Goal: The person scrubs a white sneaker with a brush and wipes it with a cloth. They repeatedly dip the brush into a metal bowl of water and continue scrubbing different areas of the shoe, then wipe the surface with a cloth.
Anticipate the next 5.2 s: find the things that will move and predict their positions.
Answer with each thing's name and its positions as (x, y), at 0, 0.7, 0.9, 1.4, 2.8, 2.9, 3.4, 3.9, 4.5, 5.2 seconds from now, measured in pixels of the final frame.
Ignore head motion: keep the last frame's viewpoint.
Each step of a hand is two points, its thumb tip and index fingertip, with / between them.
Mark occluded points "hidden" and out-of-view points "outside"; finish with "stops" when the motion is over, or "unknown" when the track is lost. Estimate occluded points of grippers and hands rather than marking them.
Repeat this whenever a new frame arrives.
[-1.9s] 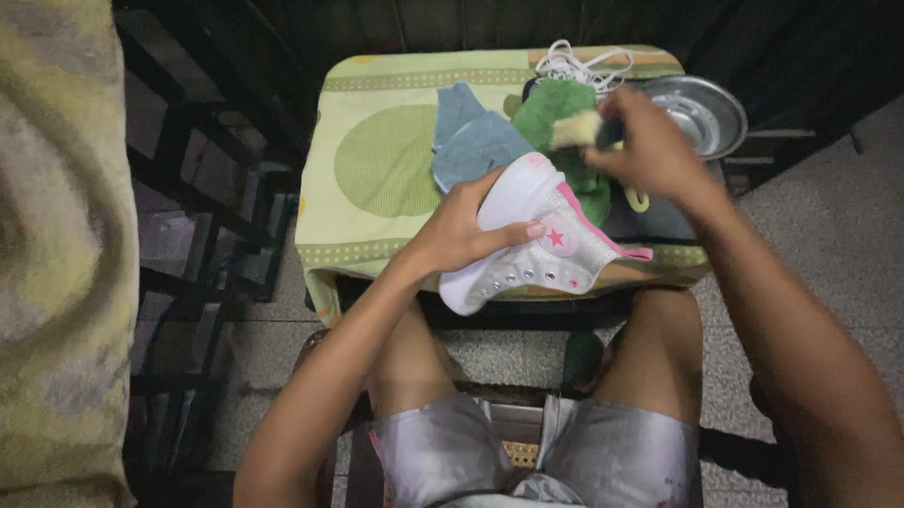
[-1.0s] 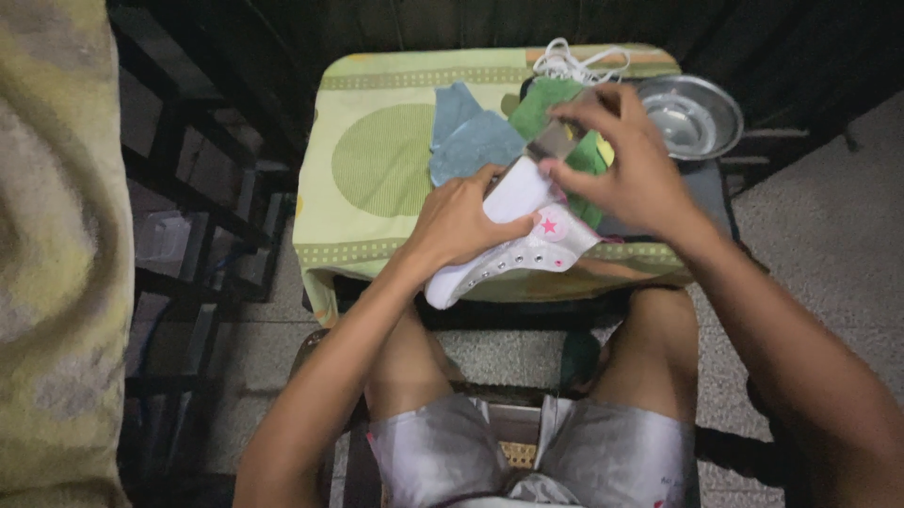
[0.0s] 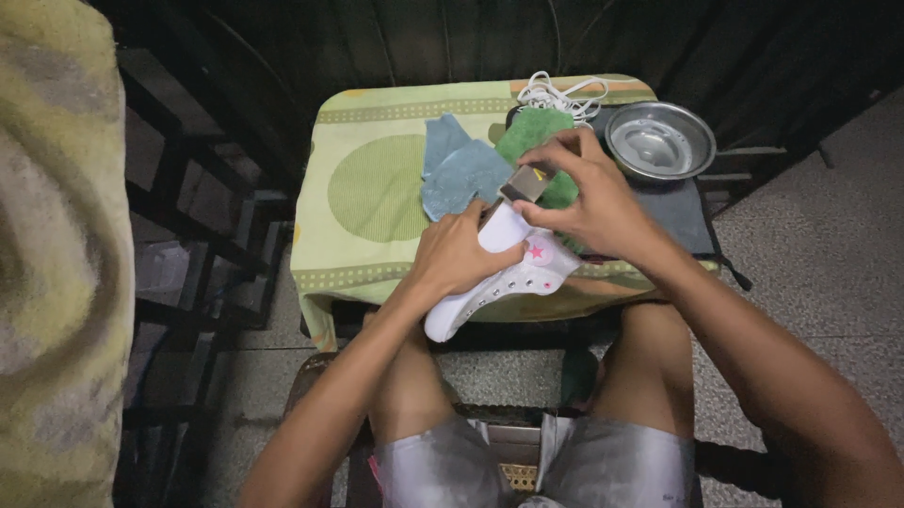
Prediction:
wooden scrub brush with yellow bristles: (528, 181) (523, 199) (517, 210) (511, 211) (535, 178) (531, 192) (522, 200) (523, 200) (528, 182) (530, 187)
right hand: (520, 212)/(521, 161) (520, 227)/(510, 175) (511, 242)/(502, 188) (508, 248)/(496, 192) (523, 215)/(519, 169) (522, 219)/(516, 170) (516, 234)/(512, 181) (511, 235)/(511, 181) (520, 201)/(520, 159) (514, 225)/(517, 173)

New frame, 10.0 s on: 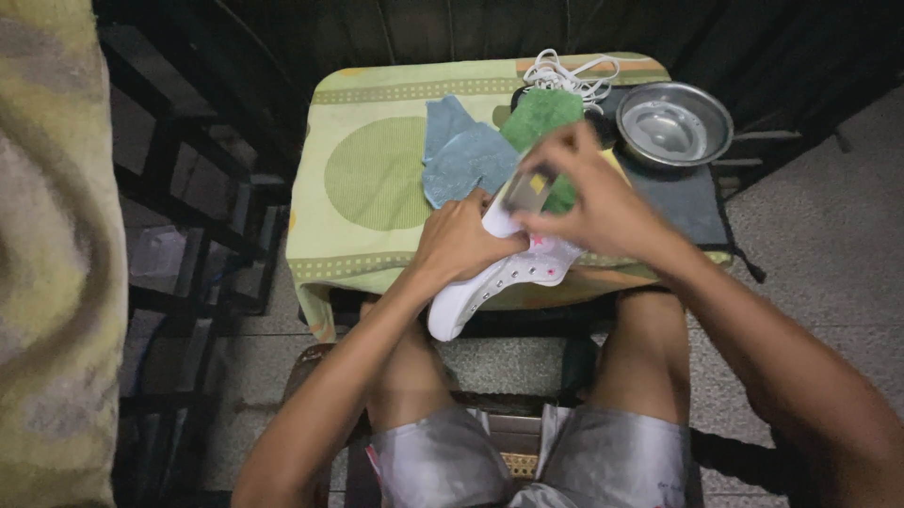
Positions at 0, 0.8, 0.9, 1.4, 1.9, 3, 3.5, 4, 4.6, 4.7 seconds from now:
wooden scrub brush with yellow bristles: (530, 188) (527, 191) (541, 172) (569, 147) (555, 142) hidden hidden (564, 150) stops
blue cloth: (463, 154) (463, 154) (463, 154) (463, 154) (463, 154) (536, 135) (516, 135) (458, 182) (447, 182) (450, 182)
left hand: (530, 241)/(492, 214) (535, 243)/(492, 213) (537, 240)/(492, 212) (541, 243)/(491, 211) (533, 253)/(492, 213) (535, 240)/(485, 200) (537, 239)/(490, 190) (530, 236)/(494, 206) (531, 234)/(492, 209) (530, 234)/(490, 220)
right hand: (517, 225)/(522, 168) (514, 227)/(517, 169) (525, 204)/(537, 152) (553, 156)/(560, 123) (533, 167)/(523, 134) (538, 105)/(547, 142) (503, 127)/(506, 124) (473, 181)/(490, 193) (468, 186)/(479, 181) (466, 178)/(480, 184)

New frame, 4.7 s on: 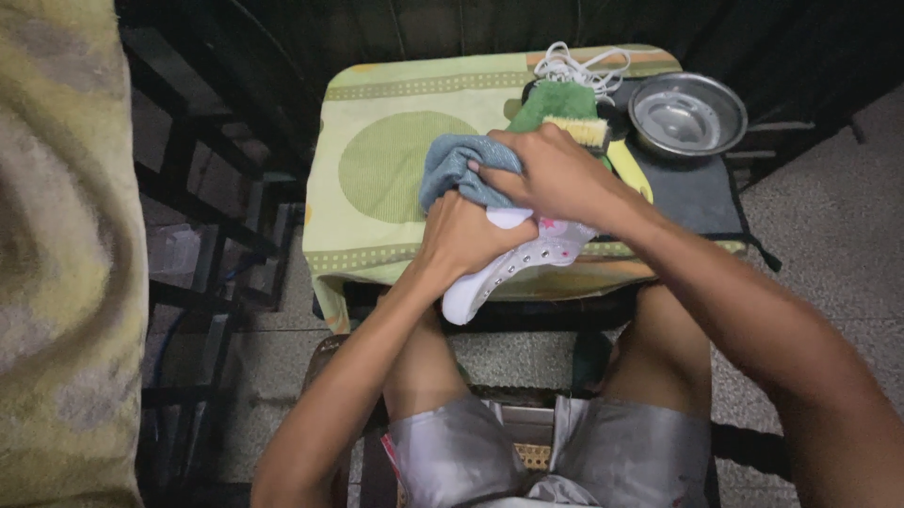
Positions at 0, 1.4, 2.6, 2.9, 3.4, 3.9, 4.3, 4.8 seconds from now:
white high-top sneaker with pink trim: (514, 250) (519, 231) (505, 125) (523, 121) (492, 144) stops
wooden scrub brush with yellow bristles: (576, 134) (576, 134) (661, 89) (650, 108) (604, 110) (606, 127) (596, 140) (592, 140)
blue cloth: (468, 169) (459, 130) (436, 149) stops
left hand: (544, 222)/(503, 210) (542, 202)/(513, 165) (535, 172)/(466, 133) (544, 185)/(516, 115) (533, 180)/(510, 105) (523, 183)/(517, 119) (511, 187)/(510, 119) (536, 176)/(514, 123)
right hand: (481, 168)/(495, 173) (491, 146)/(490, 101) (643, 67)/(619, 67) (616, 94)/(624, 86) (570, 148)/(566, 89) (565, 172)/(585, 100) (555, 187)/(563, 120) (553, 189)/(562, 124)

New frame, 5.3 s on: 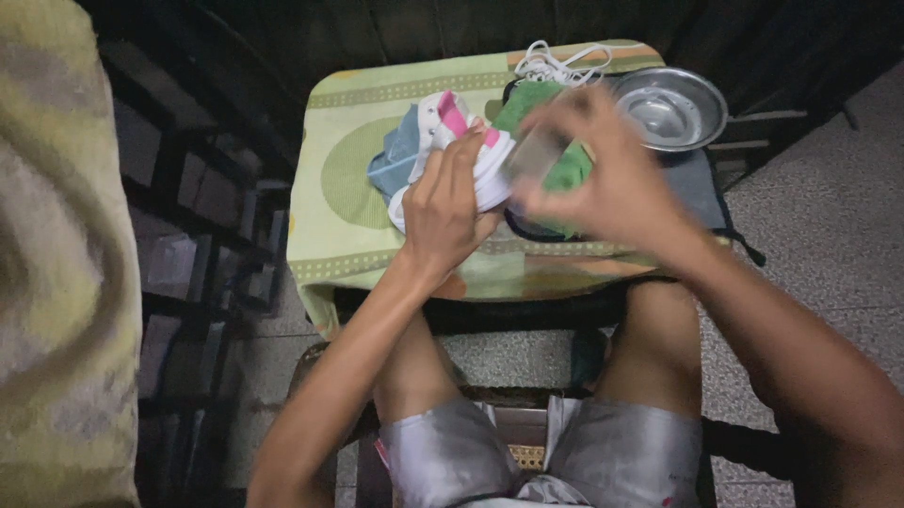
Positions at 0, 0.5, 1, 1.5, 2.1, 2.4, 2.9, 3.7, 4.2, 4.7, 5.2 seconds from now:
wooden scrub brush with yellow bristles: (534, 155) (572, 103) (514, 167) (616, 75) (651, 102) (692, 34) (579, 92) (537, 148) (541, 147) (536, 159) (521, 178)
left hand: (488, 197)/(482, 133) (495, 183)/(473, 132) (486, 178)/(451, 124) (491, 179)/(451, 135) (508, 172)/(450, 123) (504, 170)/(447, 122) (507, 170)/(456, 118) (522, 181)/(490, 124) (525, 193)/(493, 136) (516, 193)/(487, 137) (496, 182)/(462, 126)
right hand: (521, 191)/(521, 131) (561, 113)/(572, 76) (500, 205)/(511, 136) (589, 95)/(622, 44) (631, 118)/(662, 78) (665, 48)/(713, 32) (571, 127)/(589, 56) (522, 182)/(533, 105) (522, 194)/(524, 121) (517, 199)/(524, 135) (505, 215)/(517, 144)

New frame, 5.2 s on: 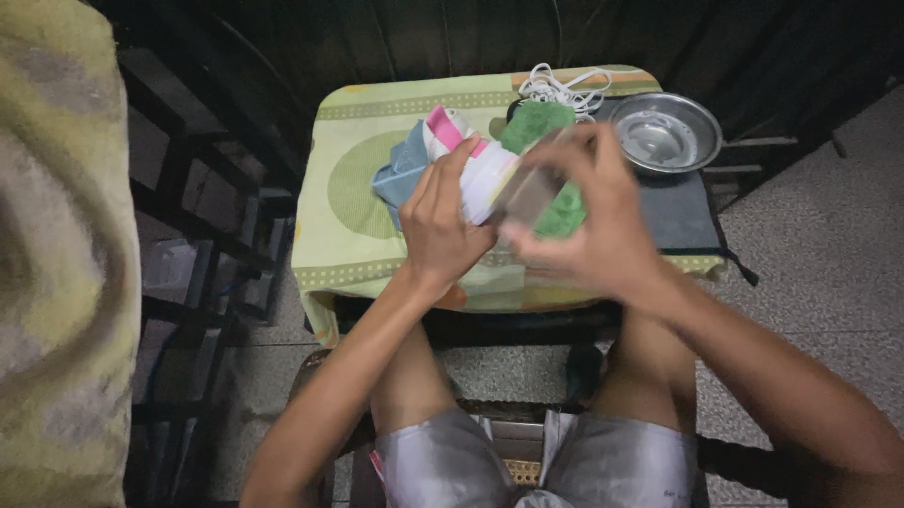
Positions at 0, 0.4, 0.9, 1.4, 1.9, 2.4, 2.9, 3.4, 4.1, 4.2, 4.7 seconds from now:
white high-top sneaker with pink trim: (465, 168) (466, 172) (471, 180) (480, 182) (479, 181) (469, 179) (460, 175) (460, 178) (472, 184) (460, 176) (409, 163)
wooden scrub brush with yellow bristles: (530, 193) (551, 155) (542, 148) (549, 160) (551, 171) (544, 176) (519, 198) (515, 199) (575, 146) (559, 149) (543, 159)
blue cloth: (404, 172) (404, 172) (404, 172) (404, 172) (404, 172) (404, 172) (404, 172) (404, 172) (404, 172) (404, 172) (464, 171)
left hand: (504, 197)/(474, 142) (508, 194)/(475, 148) (515, 202)/(482, 152) (523, 210)/(493, 163) (527, 209)/(499, 159) (518, 208)/(484, 157) (505, 201)/(472, 152) (503, 212)/(476, 158) (514, 209)/(477, 158) (510, 205)/(455, 152) (463, 185)/(399, 139)
right hand: (512, 228)/(526, 161) (528, 178)/(551, 129) (528, 172)/(547, 118) (531, 195)/(541, 136) (530, 208)/(538, 147) (518, 200)/(538, 141) (506, 222)/(527, 158) (510, 234)/(515, 167) (562, 151)/(572, 119) (546, 156)/(558, 126) (472, 198)/(474, 190)

